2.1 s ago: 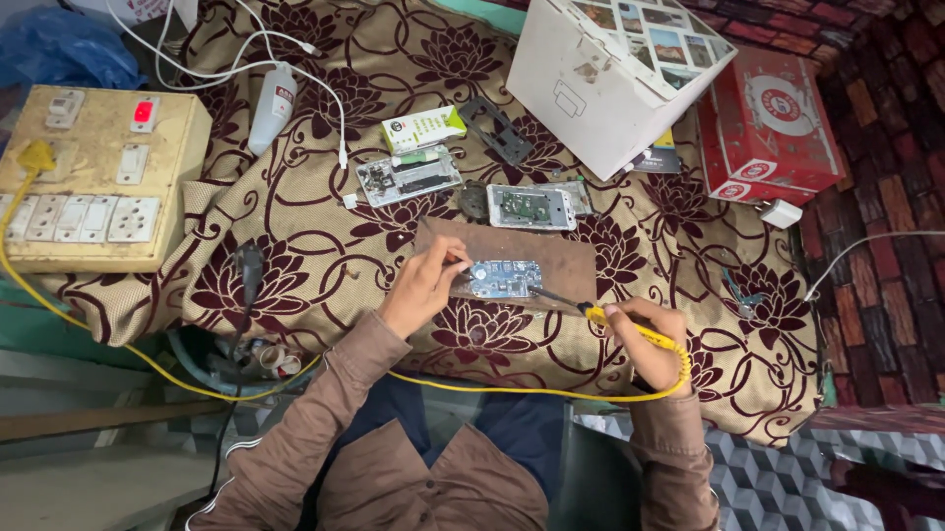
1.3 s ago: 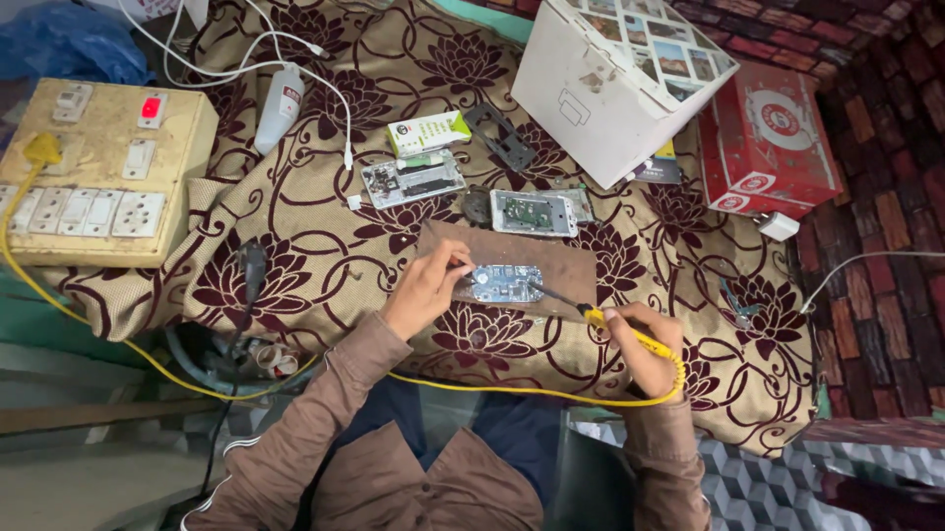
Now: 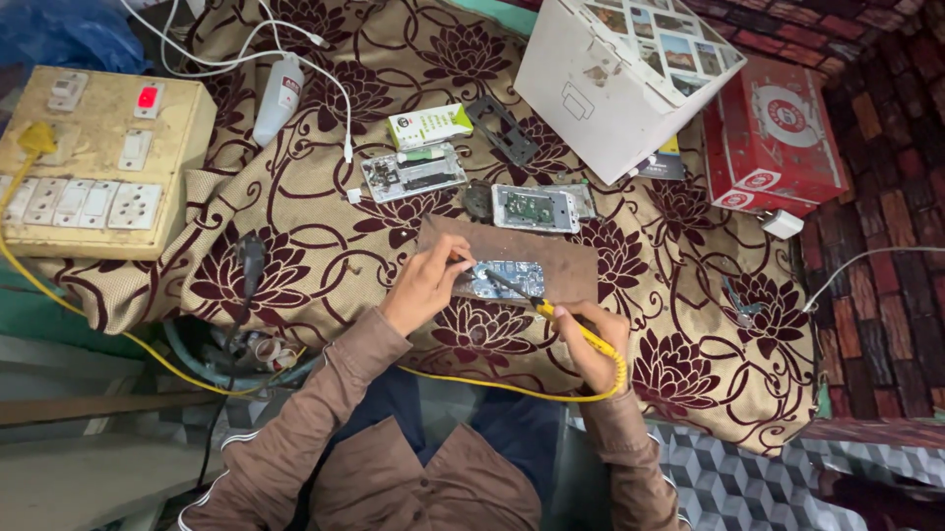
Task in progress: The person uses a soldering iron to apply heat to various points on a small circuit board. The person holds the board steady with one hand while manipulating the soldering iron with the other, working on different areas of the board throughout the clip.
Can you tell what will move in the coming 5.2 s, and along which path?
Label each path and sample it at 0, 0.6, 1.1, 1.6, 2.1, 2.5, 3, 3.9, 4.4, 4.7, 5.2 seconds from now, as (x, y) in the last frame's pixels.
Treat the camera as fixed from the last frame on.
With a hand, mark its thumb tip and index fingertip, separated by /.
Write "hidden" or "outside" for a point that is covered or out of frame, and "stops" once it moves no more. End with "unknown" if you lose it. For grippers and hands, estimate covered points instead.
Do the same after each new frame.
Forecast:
yellow soldering iron: (549, 311) (546, 314) (549, 312) (554, 309) (554, 310) (550, 315) (619, 322) (609, 317) stops
right hand: (559, 313)/(551, 315) (557, 315)/(550, 317) (560, 315)/(553, 314) (565, 312)/(558, 312) (565, 313)/(558, 311) (563, 317)/(557, 315) (633, 324)/(626, 324) (624, 321)/(618, 322) stops

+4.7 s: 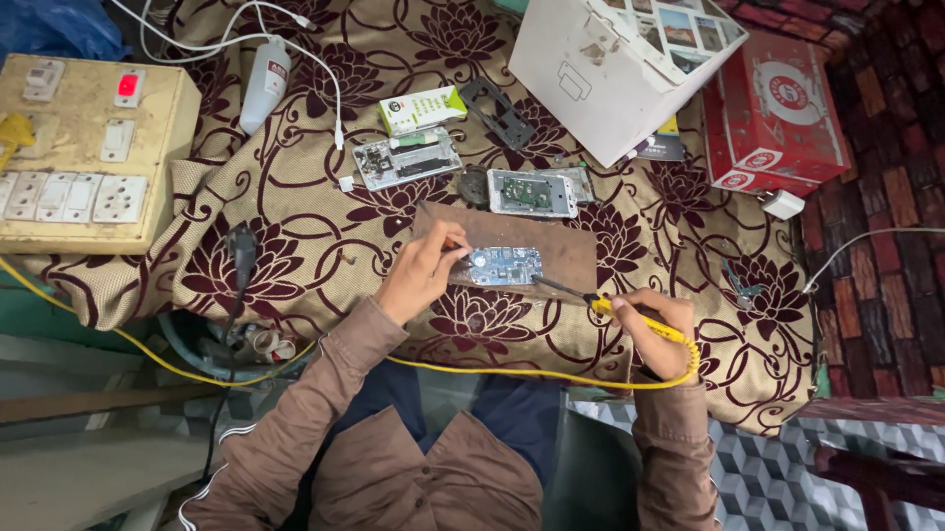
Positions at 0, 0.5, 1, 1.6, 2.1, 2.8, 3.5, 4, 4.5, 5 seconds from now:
yellow soldering iron: (602, 305) (601, 306) (602, 303) (605, 297) (551, 300) (548, 298) (546, 300) (541, 301) (548, 296) (548, 296)
right hand: (617, 305)/(612, 307) (616, 304)/(611, 305) (616, 304)/(611, 304) (616, 298)/(613, 298) (559, 307)/(557, 298) (553, 307)/(552, 300) (553, 307)/(550, 299) (551, 306)/(547, 301) (555, 302)/(552, 296) (557, 303)/(554, 297)

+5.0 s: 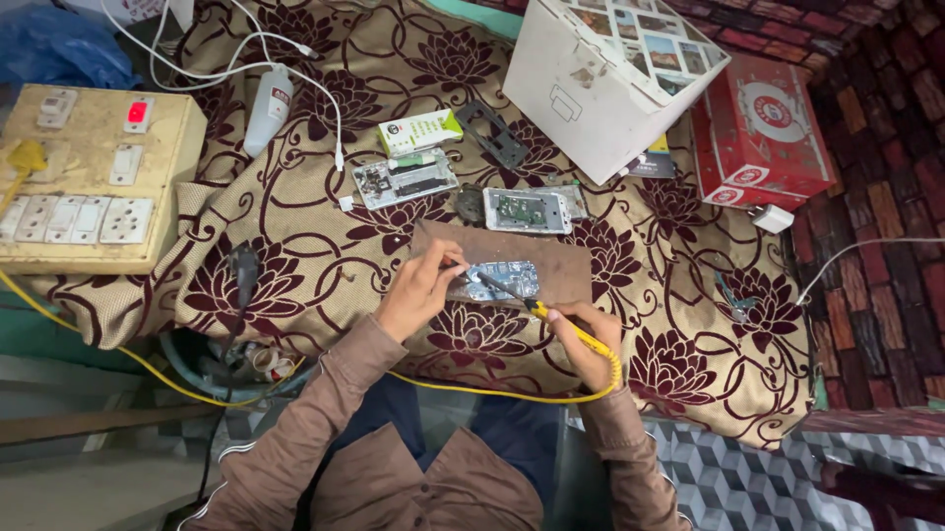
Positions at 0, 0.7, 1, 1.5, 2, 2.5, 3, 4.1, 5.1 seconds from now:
yellow soldering iron: (543, 310) (544, 309) (545, 314) (597, 306) (599, 312) (597, 312) (598, 315) (591, 311) (576, 322)
right hand: (552, 316)/(550, 310) (555, 315)/(550, 313) (557, 316)/(551, 314) (610, 308)/(603, 309) (616, 311)/(608, 315) (614, 313)/(607, 314) (614, 315)/(606, 318) (604, 310)/(595, 310) (592, 320)/(583, 319)

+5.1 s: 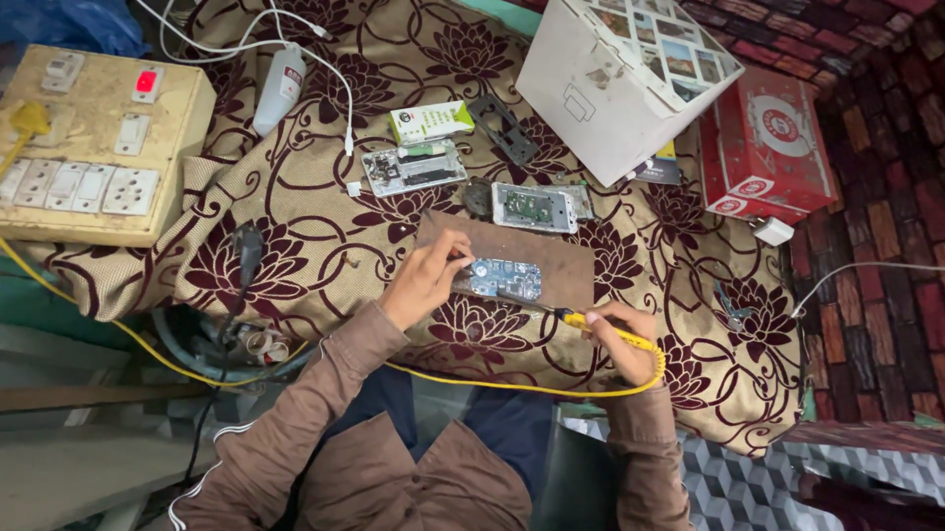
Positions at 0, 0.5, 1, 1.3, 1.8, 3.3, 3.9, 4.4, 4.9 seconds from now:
yellow soldering iron: (577, 320) (583, 314) (581, 316) (582, 314) (584, 316) (550, 308) (549, 307) (561, 308) (567, 327)
right hand: (594, 318)/(585, 317) (598, 316)/(589, 316) (597, 316)/(588, 315) (598, 316)/(589, 314) (600, 317)/(590, 313) (562, 312)/(557, 307) (563, 310)/(556, 306) (575, 310)/(566, 309) (581, 326)/(572, 325)

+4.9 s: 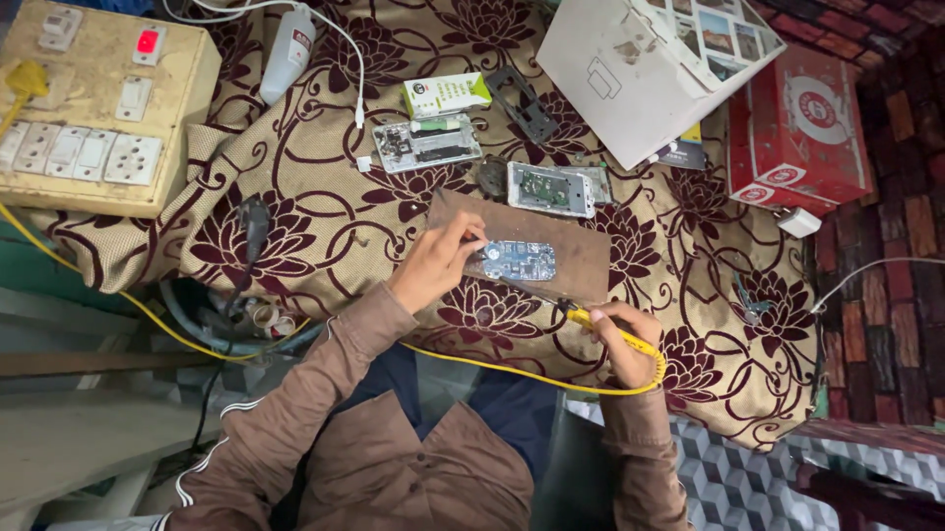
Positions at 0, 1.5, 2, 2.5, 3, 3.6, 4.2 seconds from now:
yellow soldering iron: (580, 316) (577, 311) (575, 311) (563, 313) (565, 307) (554, 302) (556, 300)
right hand: (596, 316)/(585, 314) (593, 312)/(585, 311) (591, 312)/(583, 312) (572, 320)/(569, 314) (574, 314)/(573, 307) (562, 309)/(563, 302) (568, 308)/(565, 300)

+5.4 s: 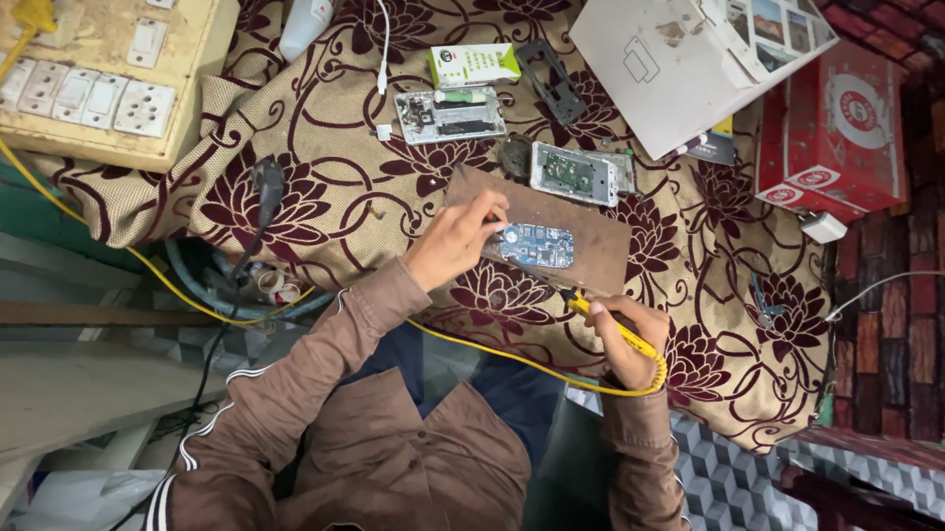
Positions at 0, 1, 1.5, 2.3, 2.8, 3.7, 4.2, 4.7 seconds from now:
right hand: (596, 307)/(590, 307) (596, 305)/(590, 304) (592, 303)/(586, 305) (601, 302)/(595, 300) (588, 296)/(588, 288) stops

